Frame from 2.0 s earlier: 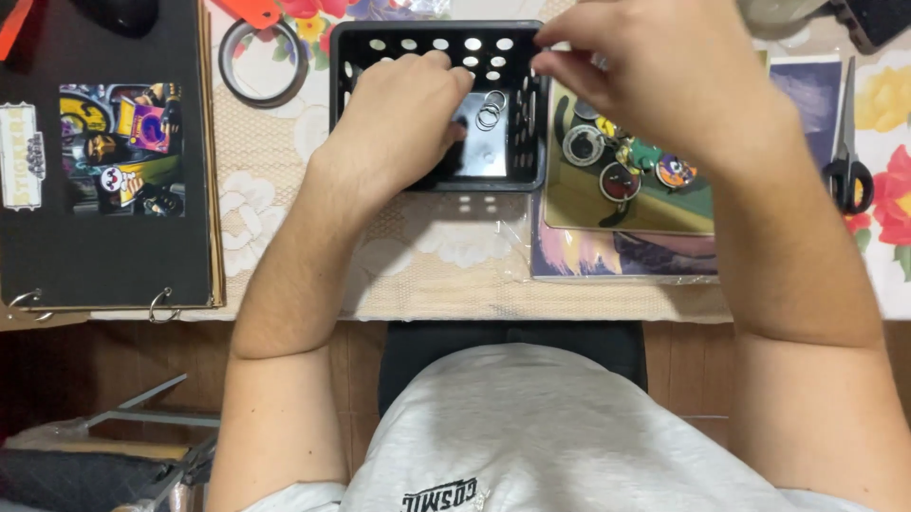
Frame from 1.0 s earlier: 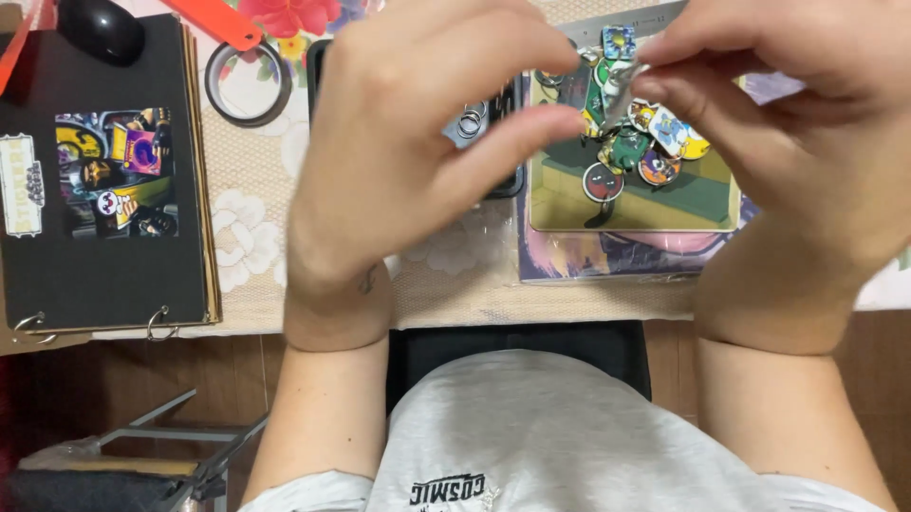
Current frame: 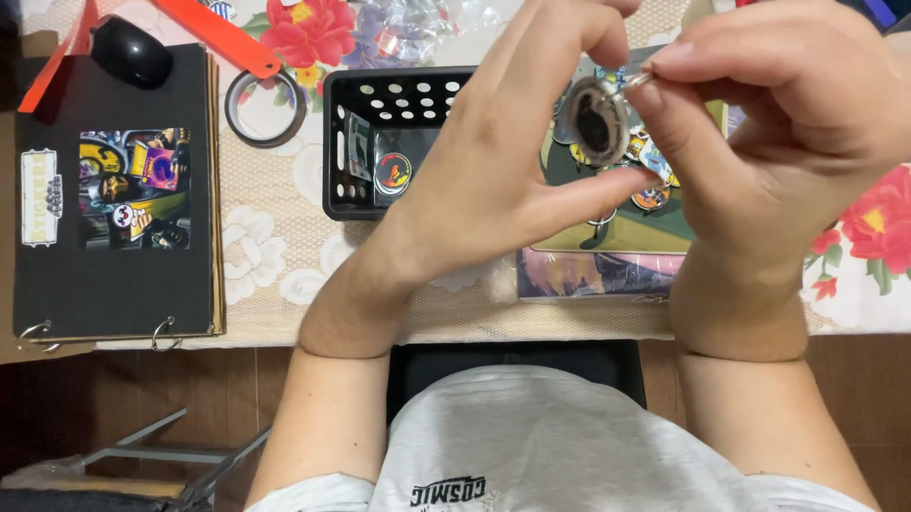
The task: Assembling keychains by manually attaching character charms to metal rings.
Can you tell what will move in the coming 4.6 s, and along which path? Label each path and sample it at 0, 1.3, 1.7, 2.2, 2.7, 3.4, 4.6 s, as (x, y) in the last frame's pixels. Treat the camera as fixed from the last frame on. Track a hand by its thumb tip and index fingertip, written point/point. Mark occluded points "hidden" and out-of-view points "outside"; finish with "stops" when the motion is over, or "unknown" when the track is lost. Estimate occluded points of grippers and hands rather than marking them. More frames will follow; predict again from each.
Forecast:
round white charm with black emblem: (595, 121) hidden hidden (618, 64) (611, 69) stops
metal split ring: (635, 81) (639, 74) (626, 101) (663, 36) (652, 55) (635, 62) (652, 54)
left hand: (666, 182)/(628, 71) (598, 86)/(614, 66) (573, 92)/(616, 79) (566, 82)/(598, 51) (594, 110)/(605, 86) (595, 116)/(606, 92) (602, 116)/(615, 92)
right hand: (635, 64)/(671, 64) (653, 51)/(673, 66) (647, 54)/(652, 101) (622, 36)/outside (641, 45)/(657, 7) (620, 59)/(613, 26) (628, 47)/(610, 78)

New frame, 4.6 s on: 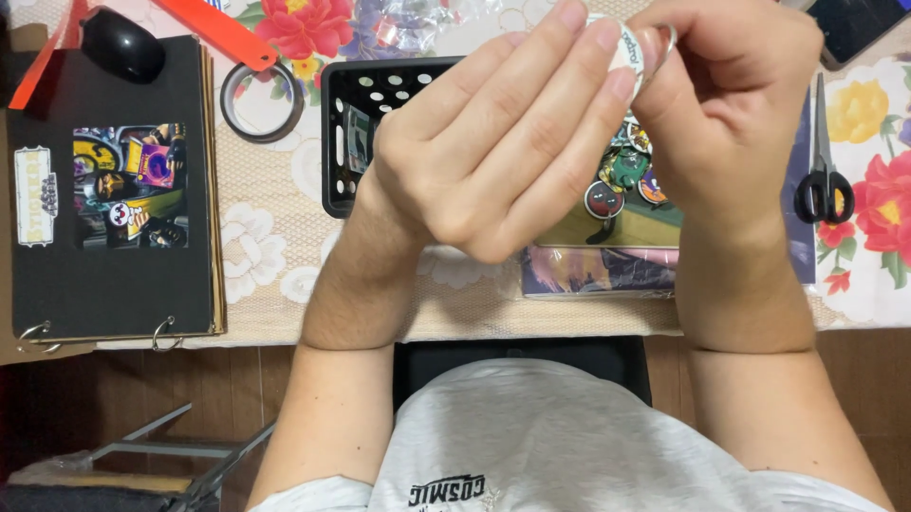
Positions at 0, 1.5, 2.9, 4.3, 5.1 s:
round white charm with black emblem: (621, 55) hidden hidden (371, 190) (371, 190)
green oblong tag charm: (626, 166) (626, 166) (679, 163) (665, 153) (626, 124)
metal split ring: hidden hidden (689, 130) (692, 112) (691, 123)
left hand: (612, 109)/(625, 83) (411, 190)/(400, 146) (662, 187)/(644, 126) (623, 163)/(604, 168) (659, 145)/(633, 93)
right hand: (638, 34)/(617, 67) (527, 87)/(551, 87) (683, 124)/(705, 130) (718, 43)/(716, 41) (699, 69)/(707, 53)

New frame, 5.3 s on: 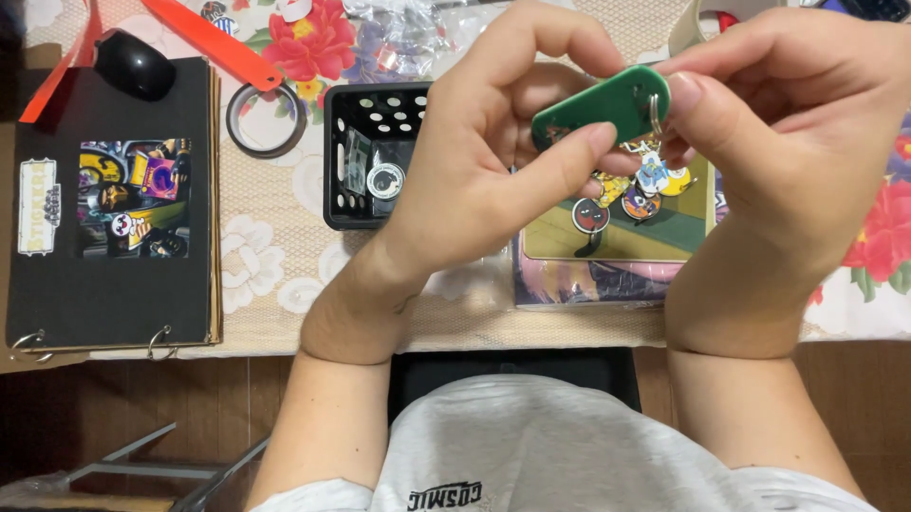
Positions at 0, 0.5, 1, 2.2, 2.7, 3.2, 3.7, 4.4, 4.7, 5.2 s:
green oblong tag charm: (601, 111) (616, 119) (617, 134) (617, 82) (612, 88) (617, 89) (599, 65) (601, 77) (609, 80) (544, 43)
metal split ring: (655, 117) (647, 92) (645, 115) (655, 57) (637, 63) (639, 76) (646, 48) (645, 68) (654, 95) (634, 100)
left hand: (615, 131)/(603, 74) (600, 115)/(631, 99) (589, 110)/(612, 100) (605, 109)/(615, 42) (585, 107)/(600, 61) (603, 90)/(608, 72) (608, 72)/(616, 46) (605, 87)/(610, 68) (612, 84)/(620, 64) (524, 49)/(533, 37)
right hand: (657, 75)/(667, 84) (657, 44)/(681, 74) (647, 82)/(674, 104) (642, 46)/(632, 38) (655, 54)/(624, 28) (681, 41)/(635, 22) (631, 52)/(620, 125) (660, 59)/(637, 75) (644, 71)/(639, 83) (639, 52)/(686, 58)

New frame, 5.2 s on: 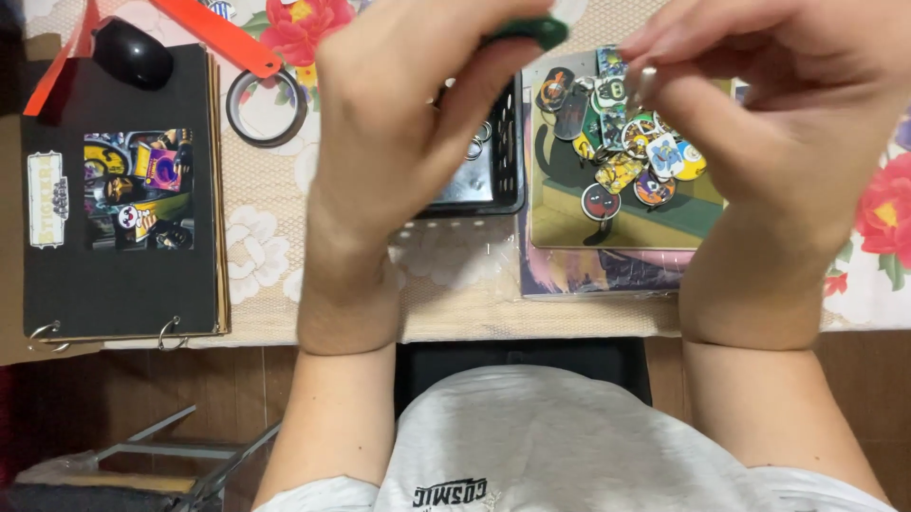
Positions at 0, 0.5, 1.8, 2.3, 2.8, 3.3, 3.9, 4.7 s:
green oblong tag charm: (524, 31) (380, 178) (383, 166) stops
metal split ring: (642, 85) (464, 147) hidden hidden hidden hidden hidden hidden
pale green rectangular charm: hidden hidden hidden hidden hidden hidden (367, 126) (345, 102)
left hand: (519, 34)/(529, 20) (366, 153)/(399, 159) (382, 155)/(410, 151) (382, 157)/(392, 151) (389, 168)/(407, 162) (371, 178)/(378, 167) (355, 115)/(341, 89) (323, 76)/(306, 76)
right hand: (647, 33)/(699, 38) (485, 129)/(489, 136) (616, 150)/(626, 157) (432, 172)/(428, 187) (437, 171)/(441, 167) (472, 109)/(456, 121) (413, 116)/(401, 114) (373, 112)/(365, 118)

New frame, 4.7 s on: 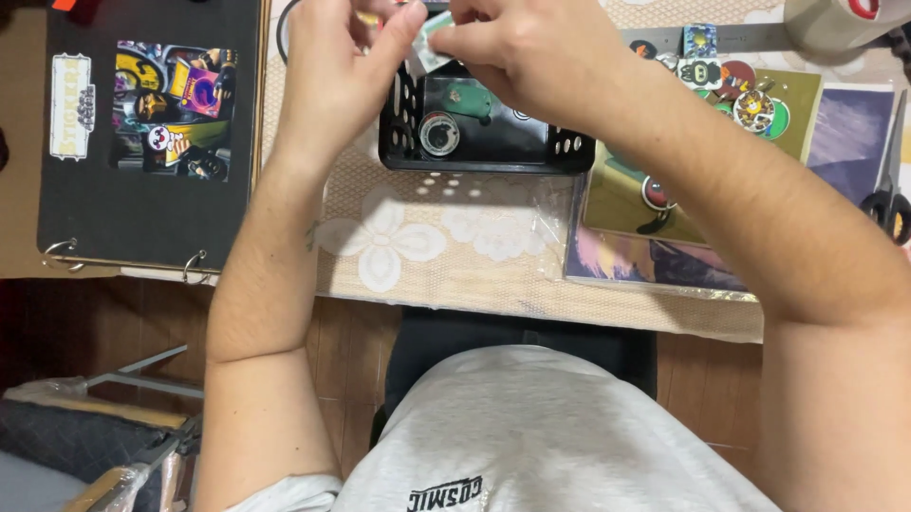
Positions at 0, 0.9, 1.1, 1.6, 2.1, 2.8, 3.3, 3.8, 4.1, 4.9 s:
round red and black character charm: (659, 192) (659, 192) (659, 192) (659, 192) (668, 190) (722, 101) (733, 83) (702, 116) (744, 99) (789, 62)
metal split ring: hidden hidden hidden hidden hidden (762, 81) (784, 86) (785, 108) (798, 60) (853, 31)
pale green rectangular charm: (433, 41) hidden hidden hidden (415, 108) stops
left hand: (413, 8)/(392, 6) (419, 96)/(431, 85) (422, 105)/(432, 89) (524, 128)/(494, 107) (733, 220)/(728, 183) (758, 114)/(743, 84) (754, 94)/(801, 45) (754, 134)/(791, 101) (727, 144)/(817, 21) (767, 66)/(817, 7)
right hand: (454, 59)/(444, 64) (533, 118)/(512, 93) (556, 119)/(543, 100) (688, 179)/(694, 166) (672, 189)/(664, 176) (780, 40)/(822, 59) (794, 76)/(785, 94) (793, 70)/(776, 64) (817, 21)/(853, 18) (848, 5)/outside

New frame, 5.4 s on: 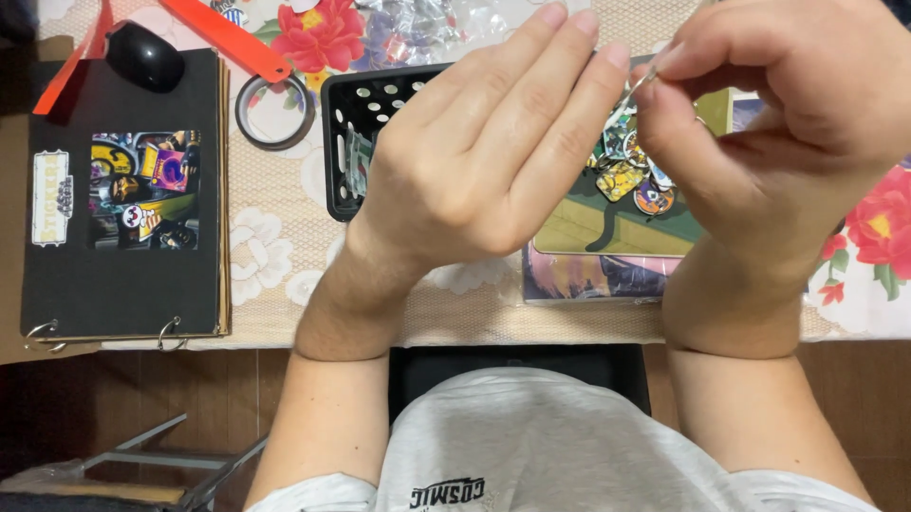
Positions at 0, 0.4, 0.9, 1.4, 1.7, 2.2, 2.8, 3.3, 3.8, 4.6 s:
round red and black character charm: hidden hidden hidden (592, 104) (595, 113) (568, 114) (569, 110) (561, 107) (446, 64) hidden
metal split ring: (641, 82) (622, 122) (634, 115) (646, 108) (650, 106) (641, 104) (638, 110) (658, 112) (490, 126) hidden
left hand: (598, 107)/(620, 51) (586, 104)/(596, 92) (577, 97)/(590, 93) (599, 139)/(608, 112) (587, 119)/(603, 101) (576, 156)/(600, 112) (571, 126)/(590, 110) (571, 143)/(594, 114) (413, 58)/(423, 38) (376, 157)/(389, 174)
right hand: (665, 40)/(686, 59) (636, 74)/(641, 115) (703, 73)/(657, 111) (635, 85)/(636, 64) (663, 76)/(679, 60) (639, 95)/(583, 71) (677, 74)/(630, 62) (656, 74)/(628, 114) (487, 90)/(501, 97) (473, 122)/(482, 140)

